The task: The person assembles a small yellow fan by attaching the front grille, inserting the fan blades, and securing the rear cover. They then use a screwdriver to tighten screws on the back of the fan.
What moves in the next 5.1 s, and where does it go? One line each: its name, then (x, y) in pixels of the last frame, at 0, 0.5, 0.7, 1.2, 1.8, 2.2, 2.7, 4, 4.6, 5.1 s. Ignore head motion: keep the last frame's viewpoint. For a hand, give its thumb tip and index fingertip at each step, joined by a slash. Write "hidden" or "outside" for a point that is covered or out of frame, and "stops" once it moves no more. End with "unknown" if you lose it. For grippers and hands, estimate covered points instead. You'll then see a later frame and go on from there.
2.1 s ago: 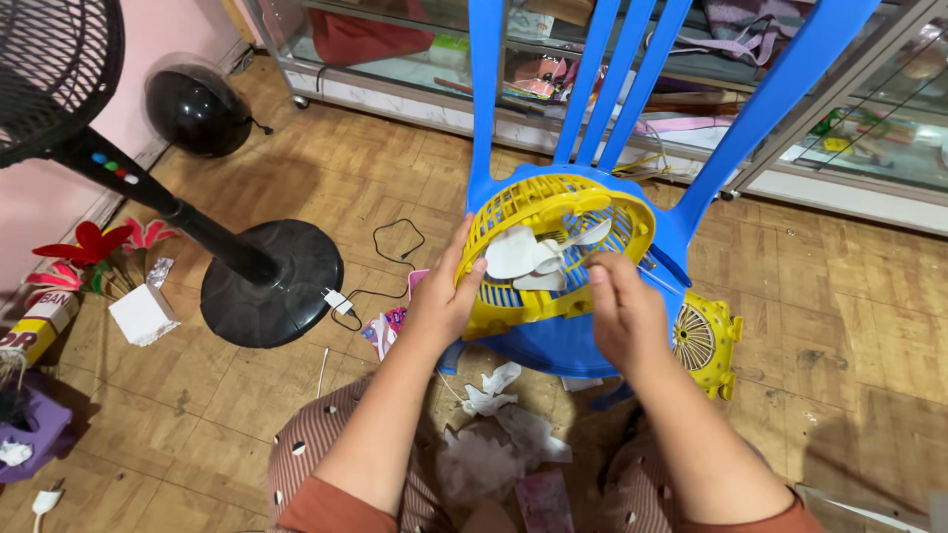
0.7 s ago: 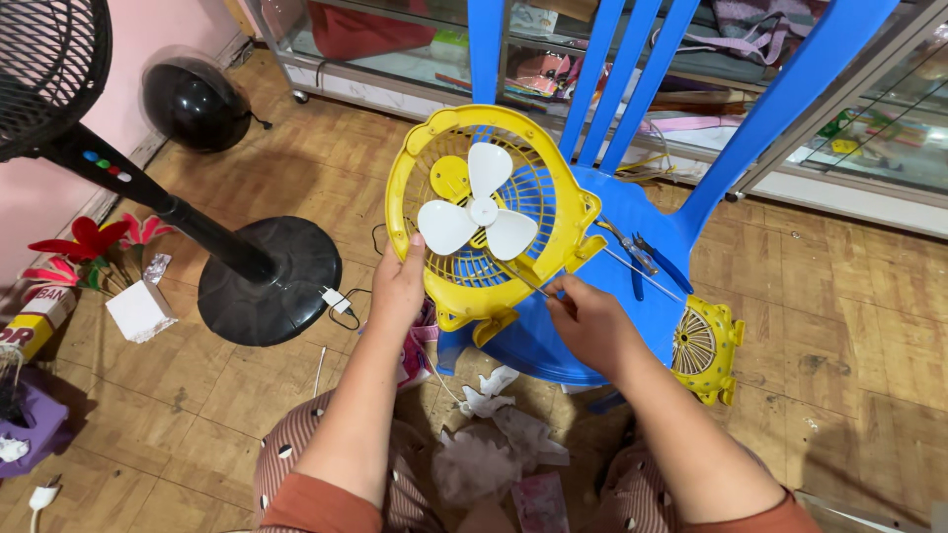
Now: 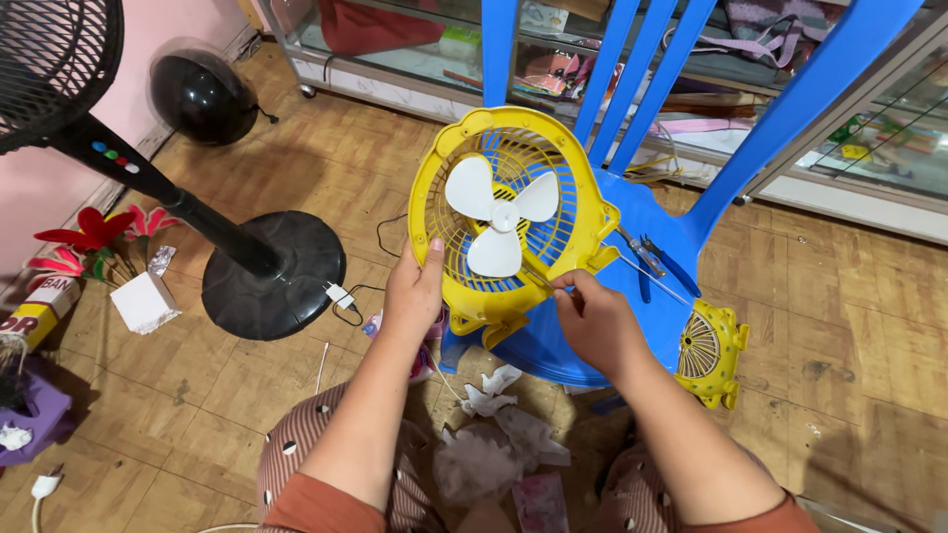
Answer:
small yellow fan body with white blades: (505, 222) (546, 242) (552, 244) (551, 245) (555, 243) (522, 235) (467, 216) (490, 228) stops
long screwdriver with orange handle: (545, 280) (554, 294) hidden hidden hidden (532, 291) (526, 287) (540, 283) stops
left hand: (438, 243)/(436, 233) (481, 271)/(460, 221) (486, 273)/(471, 223) (489, 277)/(477, 222) (490, 279)/(476, 225) (446, 255)/(430, 216) (398, 236)/(404, 226) (421, 251)/(427, 242) stops
right hand: (556, 296)/(557, 289) (549, 306)/(551, 294) (552, 301)/(538, 308) (545, 303)/(542, 295) (549, 302)/(550, 290) (531, 320)/(526, 286) (547, 301)/(530, 315) (581, 281)/(552, 308) stops

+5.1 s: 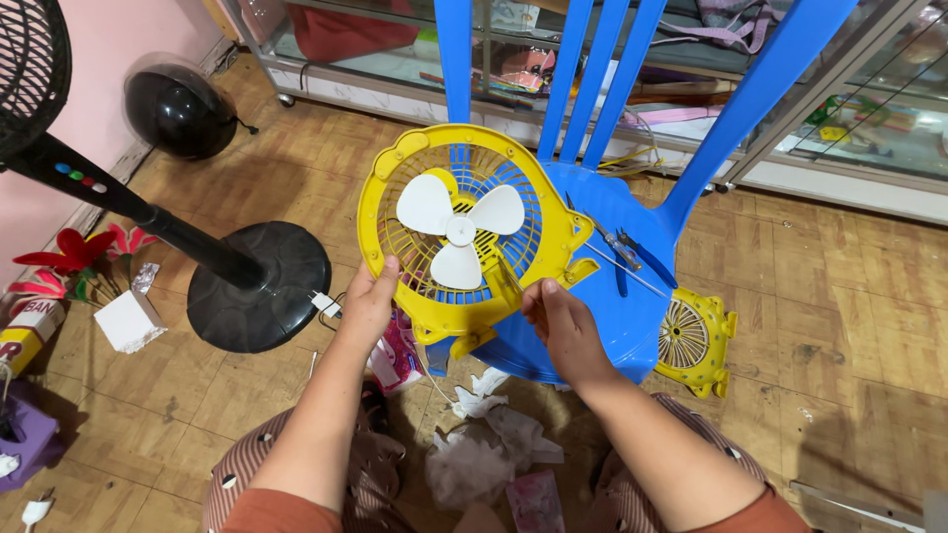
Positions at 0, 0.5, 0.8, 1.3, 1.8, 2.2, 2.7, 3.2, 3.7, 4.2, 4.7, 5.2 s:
small yellow fan body with white blades: (464, 232) (462, 231) (461, 231) (463, 234) (460, 244) (456, 240) (455, 231) (463, 225) (498, 243) (504, 263) (474, 275) (455, 281)
long screwdriver with orange handle: (514, 283) (514, 282) (514, 282) (526, 282) (530, 285) (534, 287) (519, 286) (530, 288) (638, 235) (627, 240) (588, 271) (540, 307)
left hand: (392, 261)/(400, 253) (394, 261)/(401, 257) (392, 261)/(401, 253) (395, 264)/(402, 252) (394, 267)/(399, 252) (392, 268)/(397, 252) (392, 263)/(397, 256) (398, 255)/(403, 250) (421, 262)/(418, 251) (427, 273)/(422, 241) (404, 263)/(401, 249) (332, 254)/(363, 247)
right hand: (553, 281)/(527, 311) (551, 282)/(527, 312) (551, 282)/(527, 311) (559, 279)/(533, 305) (564, 273)/(540, 305) (568, 271)/(547, 300) (547, 282)/(530, 318) (557, 294)/(547, 315) (633, 256)/(649, 227) (621, 269)/(612, 260) (570, 314)/(575, 298) (548, 331)/(553, 312)

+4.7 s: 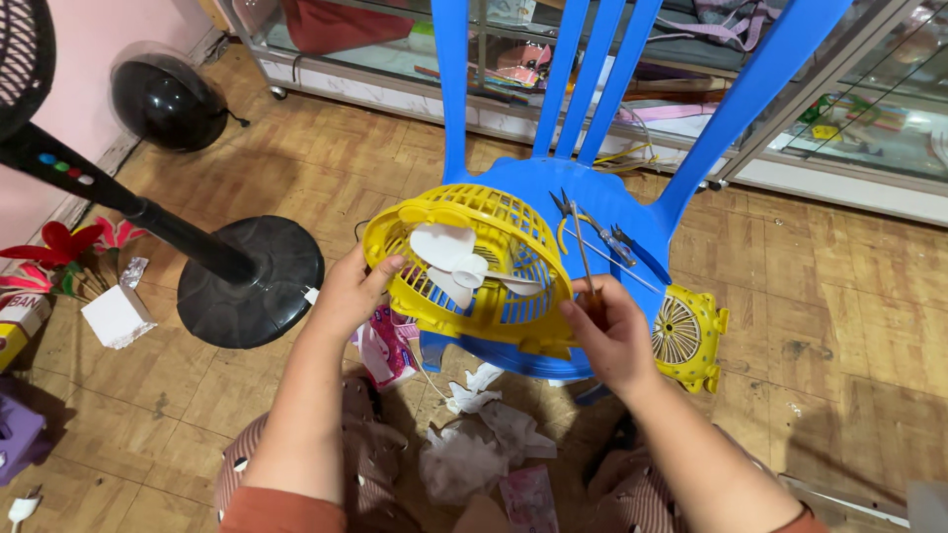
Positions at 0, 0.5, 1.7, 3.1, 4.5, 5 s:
small yellow fan body with white blades: (471, 269) (452, 276) (400, 321) (493, 229) (464, 270) (481, 231)
long screwdriver with orange handle: (585, 266) (537, 302) (443, 433) hidden hidden hidden
left hand: (400, 257)/(397, 243) (327, 247)/(359, 241) (252, 278)/(296, 307) (405, 239)/(401, 223) (402, 238)/(445, 221) (416, 246)/(465, 233)
right hand: (567, 309)/(571, 293) (544, 326)/(550, 307) (481, 405)/(461, 394) (566, 263)/(583, 262) (564, 307)/(565, 303) (580, 284)/(580, 276)

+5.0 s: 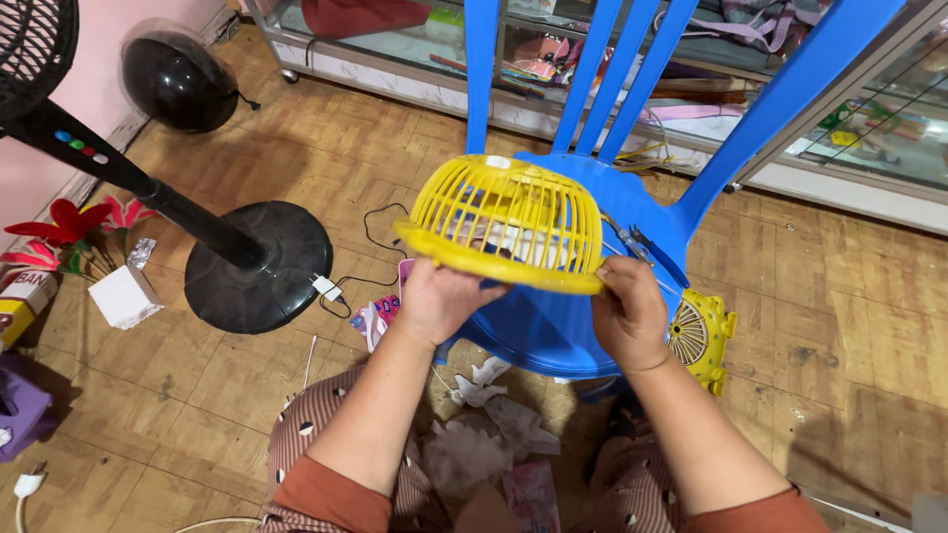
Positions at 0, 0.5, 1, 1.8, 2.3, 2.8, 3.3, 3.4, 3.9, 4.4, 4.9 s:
small yellow fan body with white blades: (504, 225) (513, 237) (502, 250) (520, 215) (541, 207) (531, 242) (538, 243) stops
long screwdriver with orange handle: hidden (665, 273) (652, 267) (635, 259) (658, 229) (642, 236) (533, 268) (542, 264) (595, 240) (563, 261) (564, 258)
left hand: (437, 238)/(486, 227) (482, 262)/(465, 217) (519, 282)/(520, 242) (497, 272)/(483, 226) (475, 256)/(482, 236) (450, 241)/(445, 197) (456, 257)/(464, 209) (455, 263)/(461, 212) (453, 271)/(460, 222) (455, 271)/(460, 223) (458, 276)/(465, 230)
right hand: (601, 282)/(603, 274) (595, 276)/(620, 273) (586, 281)/(607, 277) (587, 275)/(602, 259) (612, 248)/(621, 240) (603, 249)/(620, 249) (556, 304)/(539, 274) (570, 287)/(562, 251) (595, 294)/(583, 257) (567, 304)/(560, 279) (570, 291)/(572, 261)

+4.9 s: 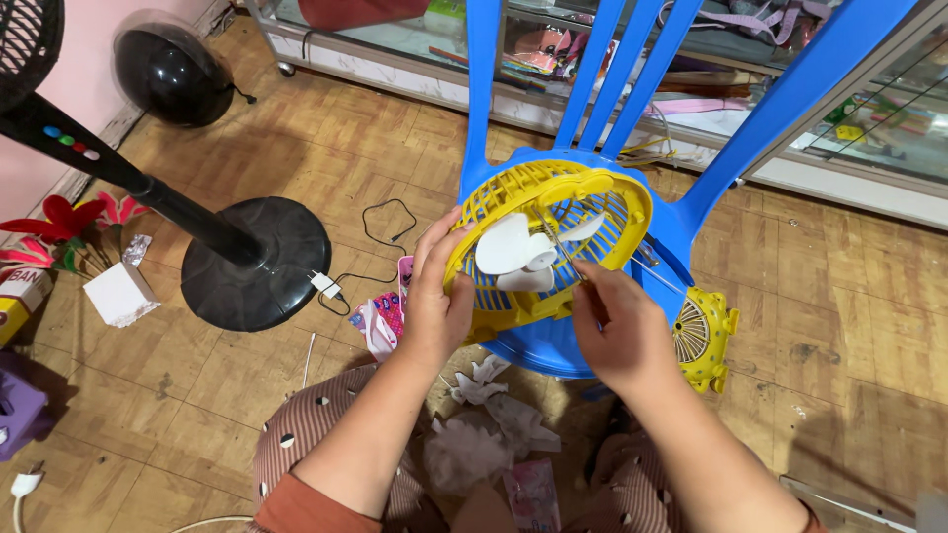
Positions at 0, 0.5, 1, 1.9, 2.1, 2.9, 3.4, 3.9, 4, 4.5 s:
small yellow fan body with white blades: (548, 244) (551, 245) (553, 244) (518, 227) (511, 210) (503, 214) (537, 205) (568, 204) (581, 193) (565, 200)
long screwdriver with orange handle: (569, 259) (571, 252) (580, 262) (660, 222) (657, 221) hidden hidden (786, 268) (779, 263) (690, 269)
left hand: (460, 277)/(468, 230) (463, 280)/(471, 233) (468, 285)/(479, 244) (434, 224)/(424, 190) (433, 221)/(413, 183) (466, 269)/(453, 195) (427, 239)/(420, 222) (444, 240)/(448, 196) (439, 232)/(433, 201) (457, 234)/(464, 205)
right hand: (575, 293)/(578, 263) (577, 287)/(581, 258) (595, 284)/(582, 265) (631, 240)/(627, 256) (619, 242)/(623, 253) (489, 343)/(500, 297) (544, 264)/(578, 269) (698, 241)/(730, 261) (728, 239)/(736, 239) (686, 231)/(664, 213)

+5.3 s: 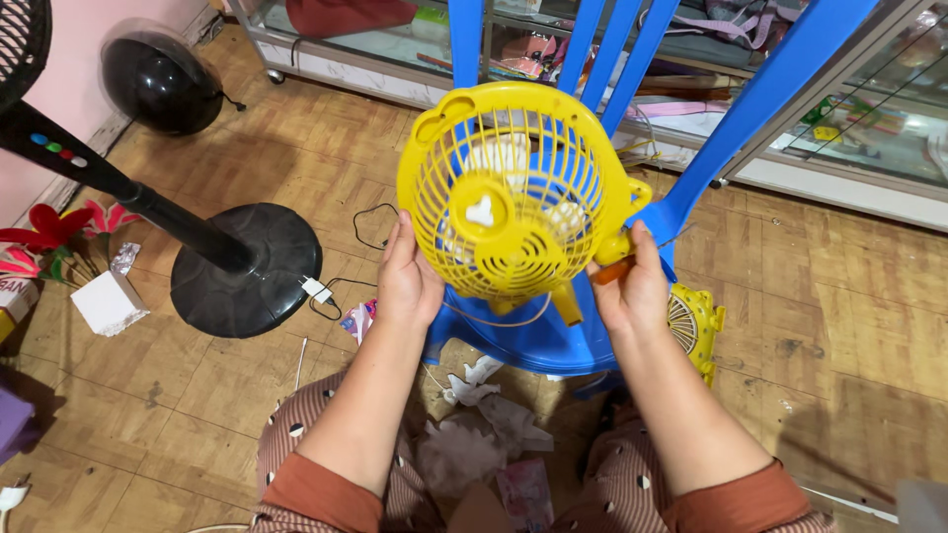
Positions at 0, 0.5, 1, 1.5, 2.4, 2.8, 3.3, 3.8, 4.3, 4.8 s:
small yellow fan body with white blades: (512, 195) (519, 280) (519, 276) (516, 256) (576, 235) stops
long screwdriver with orange handle: (615, 269) (662, 251) (689, 250) (606, 252) (471, 255) stops
yellow front grille with white spokes: (687, 329) (687, 329) (687, 329) (687, 329) (687, 329) (687, 329) (687, 329) (693, 327) (749, 329) (846, 277)
left hand: (401, 214)/(428, 194) (393, 219)/(421, 230) (419, 222)/(448, 216) (425, 247)/(422, 213) (563, 350)/(587, 337) (578, 383)/(616, 364) (594, 402)/(633, 377) (594, 410)/(631, 386) (585, 431)/(634, 410) (564, 353)/(583, 323)
right hand: (640, 224)/(620, 209) (623, 244)/(619, 246) (635, 246)/(649, 257) (608, 260)/(621, 244) (691, 322)/(690, 317) (670, 347)/(673, 340) (615, 378)/(624, 356) (630, 354)/(633, 350) (747, 296)/(780, 294) (874, 222)/(908, 209)

